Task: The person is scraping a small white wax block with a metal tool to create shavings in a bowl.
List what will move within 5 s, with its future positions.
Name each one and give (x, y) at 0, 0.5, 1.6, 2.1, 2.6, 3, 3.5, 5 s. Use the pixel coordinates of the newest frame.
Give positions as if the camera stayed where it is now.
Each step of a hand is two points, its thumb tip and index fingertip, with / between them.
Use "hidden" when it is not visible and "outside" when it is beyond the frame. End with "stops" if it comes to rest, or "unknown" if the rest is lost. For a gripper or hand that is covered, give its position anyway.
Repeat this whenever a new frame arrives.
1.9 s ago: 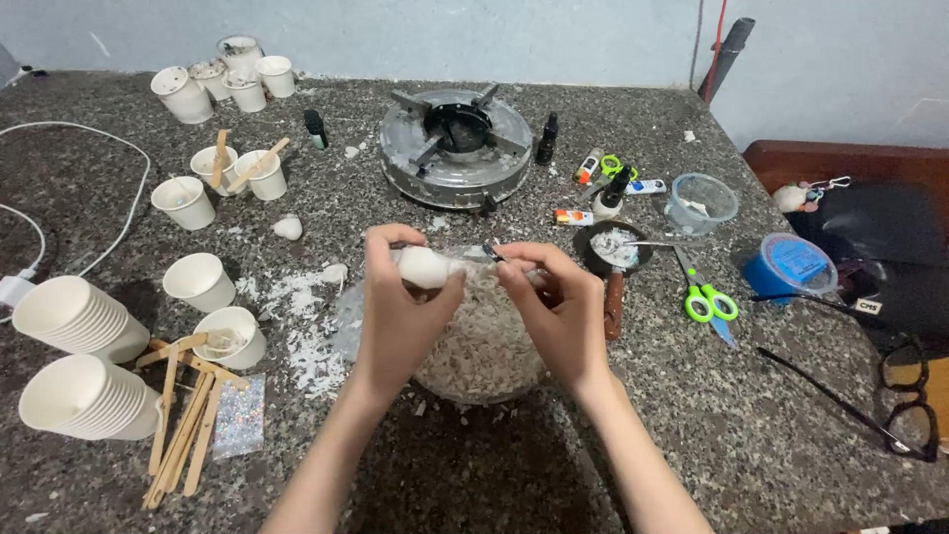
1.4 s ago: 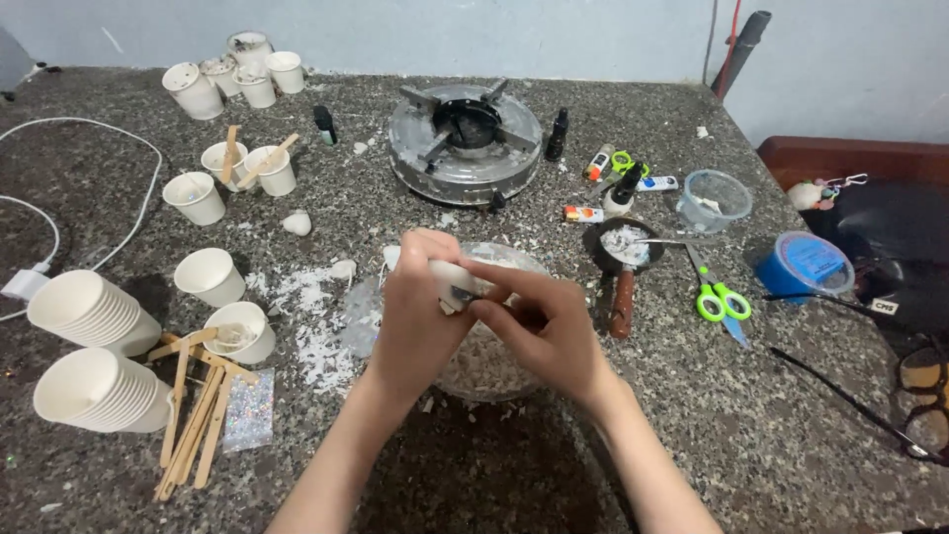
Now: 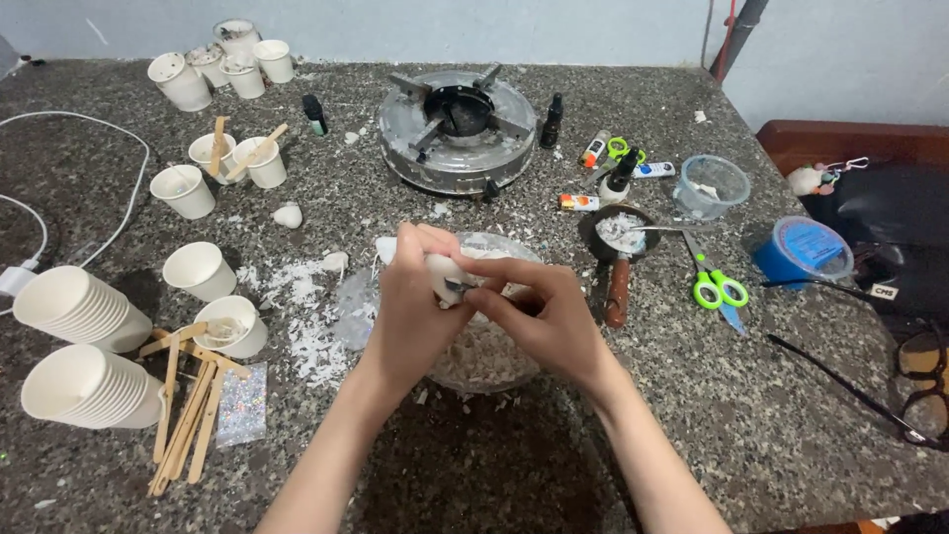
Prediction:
small metal scraping blade: (466, 289) (468, 283) (479, 263) (463, 290) (467, 280) (460, 294) (460, 290) (477, 277)
left hand: (489, 282)/(444, 260) (486, 285)/(450, 263) (457, 267)/(418, 243) (464, 275)/(433, 255) (477, 275)/(441, 260) (460, 276)/(436, 255) (469, 276)/(443, 262) (480, 282)/(449, 261)
right hand: (468, 296)/(456, 262) (469, 290)/(459, 265) (483, 273)/(469, 237) (472, 298)/(454, 251) (474, 285)/(457, 258) (469, 302)/(450, 260) (462, 300)/(450, 261) (478, 283)/(462, 272)

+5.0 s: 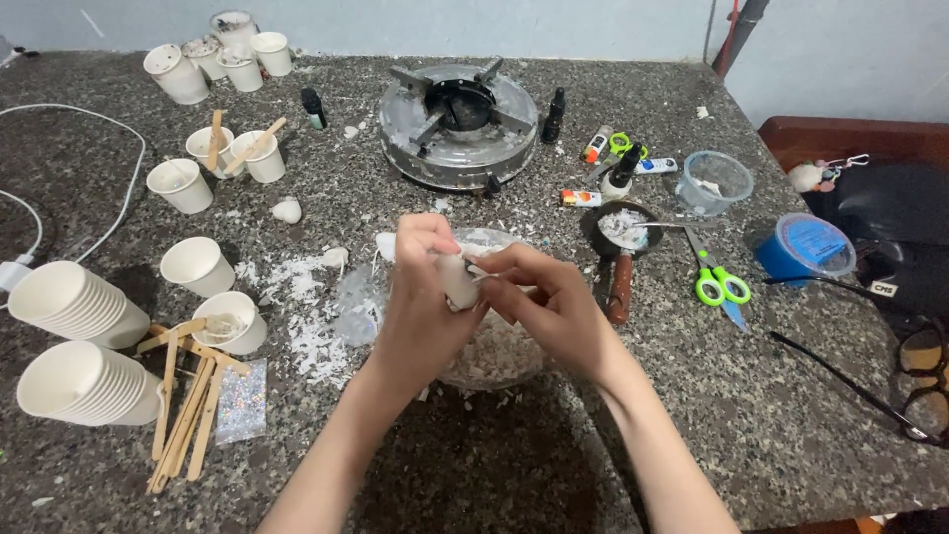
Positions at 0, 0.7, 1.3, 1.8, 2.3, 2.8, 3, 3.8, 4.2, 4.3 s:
small metal scraping blade: (479, 273) (465, 291) (459, 296) (461, 299) (471, 286) (461, 297) (462, 299) (465, 296) (479, 273) (480, 263)
left hand: (482, 277)/(451, 257) (463, 277)/(443, 256) (459, 273)/(437, 257) (464, 271)/(439, 257) (477, 277)/(447, 261) (460, 275)/(441, 255) (458, 281)/(443, 258) (457, 281)/(442, 256) (481, 279)/(451, 253) (481, 279)/(443, 251)
right hand: (480, 279)/(464, 268) (470, 297)/(458, 267) (471, 306)/(457, 267) (472, 312)/(456, 269) (475, 295)/(462, 274) (469, 312)/(453, 270) (473, 309)/(457, 271) (478, 307)/(457, 270) (492, 285)/(468, 265) (487, 273)/(463, 252)

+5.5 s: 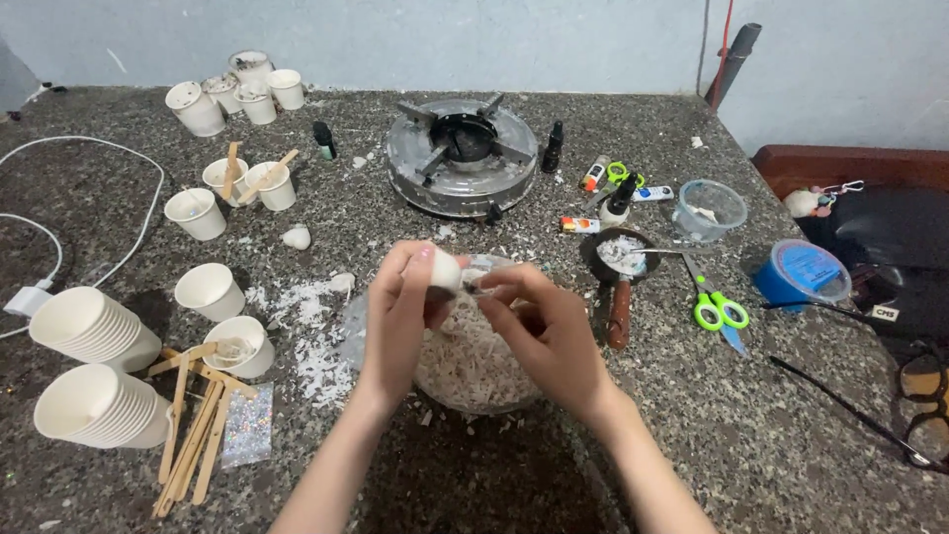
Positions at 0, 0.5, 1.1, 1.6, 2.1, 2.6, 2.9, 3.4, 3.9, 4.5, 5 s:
small white wax block: (442, 273) (444, 290) (446, 290) (450, 292) (437, 289) (435, 292) (441, 297) stops
small metal scraping blade: (476, 289) (450, 317) (458, 301) (461, 297) (447, 319) (444, 320) (459, 302) (451, 316) (477, 292) (450, 322) (459, 304)
left hand: (424, 246)/(454, 260) (412, 274)/(461, 302) (417, 267)/(455, 313) (419, 267)/(450, 321) (402, 270)/(449, 306) (398, 270)/(447, 305) (400, 274)/(452, 314) (399, 268)/(452, 310) (398, 271)/(458, 314) (401, 277)/(442, 315) (399, 276)/(450, 320)
right hand: (482, 302)/(476, 285) (465, 321)/(454, 331) (469, 309)/(459, 313) (476, 301)/(466, 302) (467, 329)/(462, 329) (463, 327)/(460, 334) (470, 319)/(467, 320) (467, 325)/(462, 328) (483, 308)/(479, 303) (465, 330)/(460, 333) (473, 316)/(471, 317)

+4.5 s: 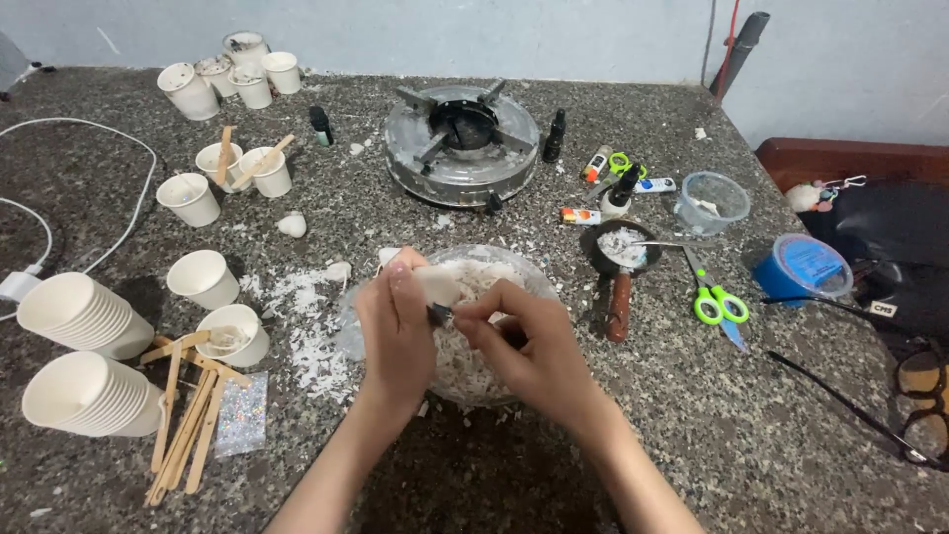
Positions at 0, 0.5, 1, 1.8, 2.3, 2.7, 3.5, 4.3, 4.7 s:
small white wax block: (436, 286) (440, 288) (438, 291) (437, 286) (429, 283) (435, 285) (428, 285) (444, 268) (462, 281)
small metal scraping blade: (446, 313) (456, 295) (472, 285) (454, 301) (448, 311) (451, 307) (482, 275) (473, 282) (475, 283)
left hand: (397, 267)/(438, 306) (394, 266)/(447, 311) (398, 268)/(446, 313) (392, 265)/(444, 312) (392, 261)/(432, 308) (389, 266)/(435, 306) (416, 236)/(447, 291) (417, 245)/(454, 250) (442, 256)/(474, 265)
right hand: (462, 322)/(457, 325) (470, 308)/(468, 308) (477, 300)/(479, 300) (467, 310)/(462, 306) (462, 325)/(465, 320) (465, 316)/(460, 320) (492, 287)/(492, 283) (487, 294)/(483, 292) (488, 294)/(484, 292)

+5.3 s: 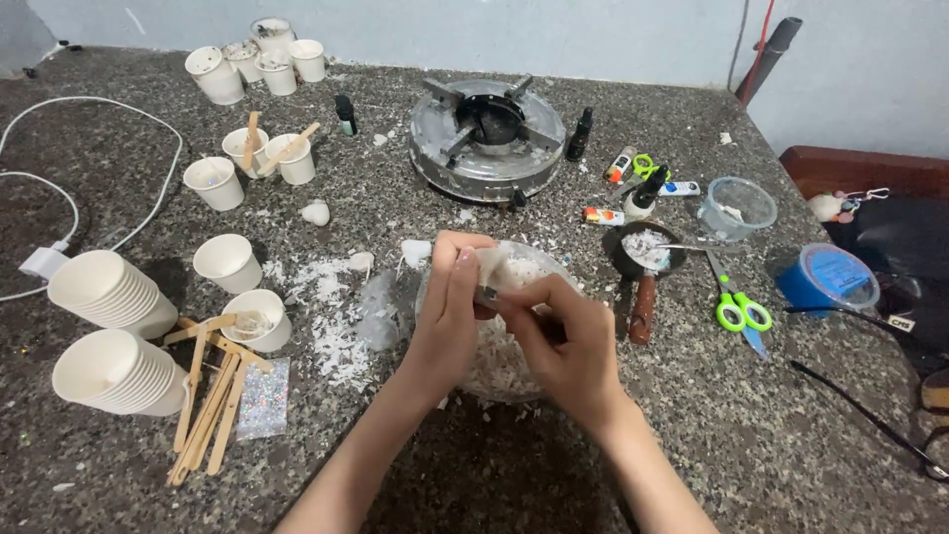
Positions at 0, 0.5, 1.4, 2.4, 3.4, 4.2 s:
small white wax block: (485, 268) (488, 270) (453, 245) (478, 257) (485, 280) (483, 285)
small metal scraping blade: (491, 297) (493, 295) (504, 266) (511, 279) (489, 302) (491, 298)
left hand: (466, 248)/(502, 261) (467, 247)/(499, 257) (437, 234)/(451, 228) (459, 243)/(473, 241) (462, 258)/(481, 255) (463, 256)/(481, 258)
right hand: (503, 298)/(503, 299) (504, 296)/(502, 297) (515, 281)/(516, 276) (519, 291)/(518, 282) (495, 304)/(492, 275) (492, 308)/(498, 269)

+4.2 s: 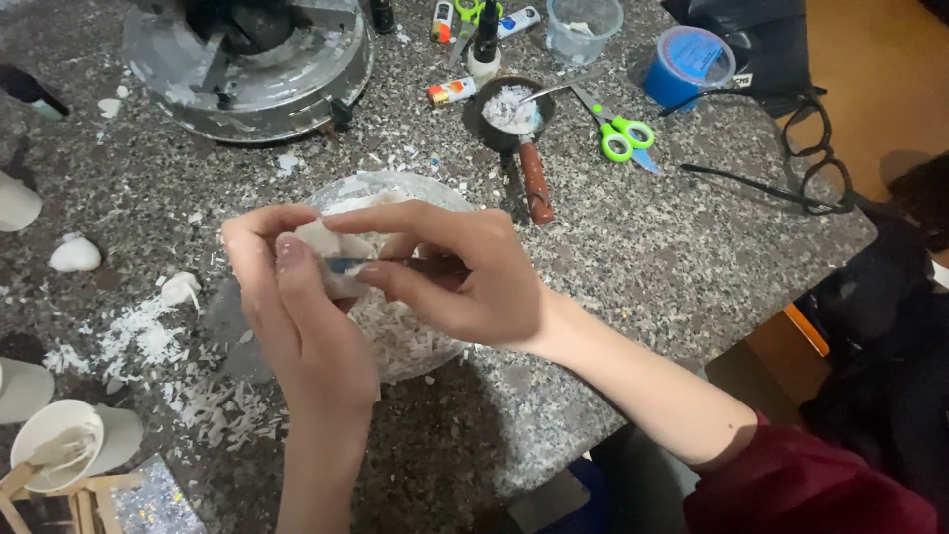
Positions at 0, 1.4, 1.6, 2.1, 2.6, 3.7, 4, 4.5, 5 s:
small white wax block: (335, 255) (330, 248) (322, 242) (330, 243) (338, 238) (334, 239) (341, 233) (324, 232) (340, 241)
small metal scraping blade: (353, 267) (353, 234) (354, 254) (365, 250) (356, 241) (363, 246) (359, 233) (358, 248) (370, 217)
left hand: (282, 236)/(314, 222) (297, 240)/(318, 233) (290, 241)/(309, 225) (292, 237)/(316, 229) (291, 219)/(338, 212) (286, 231)/(332, 214) (295, 232)/(334, 212) (287, 241)/(319, 207) (311, 236)/(339, 188)
right hand: (363, 276)/(341, 228) (375, 246)/(350, 231) (366, 265)/(334, 210) (380, 250)/(348, 215) (371, 239)/(349, 231) (380, 254)/(350, 239) (380, 235)/(355, 232) (373, 256)/(330, 193) (384, 231)/(348, 187)

